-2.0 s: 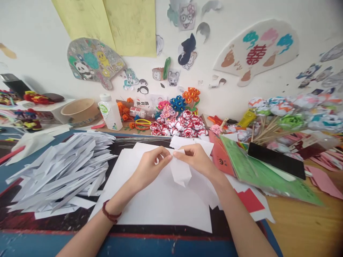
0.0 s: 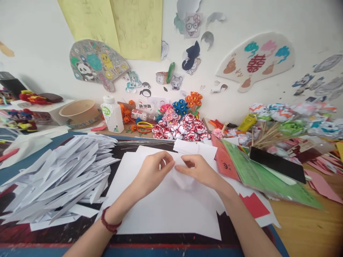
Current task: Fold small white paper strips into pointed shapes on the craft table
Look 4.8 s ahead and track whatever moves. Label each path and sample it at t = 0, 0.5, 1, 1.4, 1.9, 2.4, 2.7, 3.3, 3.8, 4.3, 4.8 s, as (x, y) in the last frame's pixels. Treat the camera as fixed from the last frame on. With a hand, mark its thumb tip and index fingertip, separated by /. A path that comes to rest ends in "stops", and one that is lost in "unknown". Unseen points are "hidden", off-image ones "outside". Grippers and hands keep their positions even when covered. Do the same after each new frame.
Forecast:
small folded white paper: (183, 175) (178, 148) (178, 147) (175, 150) (178, 149) (179, 143) (178, 146) (179, 142) (180, 142) (177, 147) (173, 146)
left hand: (173, 162)/(173, 166) (166, 148)/(165, 152) (176, 161)/(172, 163) (169, 165)/(174, 165) (171, 167)/(175, 166) (169, 160)/(176, 156) (167, 162)/(174, 160) (175, 156)/(172, 142) (174, 159)/(176, 151) (177, 162)/(176, 161) (175, 162)/(175, 164)
right hand: (177, 166)/(181, 172) (178, 158)/(176, 156) (184, 152)/(184, 154) (184, 154)/(183, 158) (183, 157)/(184, 164) (185, 155)/(187, 160) (184, 157)/(185, 161) (183, 155)/(185, 161) (180, 160)/(178, 159) (179, 161)/(185, 163) (181, 157)/(181, 158)

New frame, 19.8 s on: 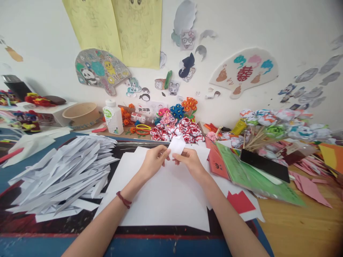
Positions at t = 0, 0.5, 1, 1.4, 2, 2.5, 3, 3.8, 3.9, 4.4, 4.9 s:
small folded white paper: (177, 146) (178, 145) (178, 145) (179, 146) (178, 146) (177, 153) (177, 156) (171, 158) stops
left hand: (170, 152)/(169, 157) (173, 155)/(172, 161) (173, 156)/(172, 161) (174, 157)/(171, 162) (170, 153)/(169, 160) (168, 157)/(166, 163) (166, 155)/(166, 158) (162, 153)/(162, 155) stops
right hand: (174, 155)/(173, 156) (176, 154)/(176, 156) (176, 153)/(175, 155) (176, 154)/(176, 156) (173, 155)/(172, 158) (187, 144)/(182, 143) (183, 149)/(182, 153) (178, 155)/(179, 159) stops

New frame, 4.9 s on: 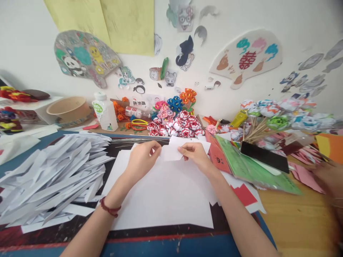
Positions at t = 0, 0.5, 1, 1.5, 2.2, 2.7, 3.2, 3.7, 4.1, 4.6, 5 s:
small folded white paper: (171, 153) (168, 154) (167, 153) (168, 155) (164, 157) (164, 160) (163, 164) (163, 163) stops
right hand: (179, 149)/(180, 153) (176, 149)/(177, 154) (175, 150)/(177, 156) (174, 151)/(176, 157) (173, 152)/(174, 157) (170, 158)/(173, 161) (169, 162)/(172, 166) (170, 161)/(174, 165) (172, 162)/(169, 160) (171, 162)/(169, 160) (169, 163)/(169, 161)

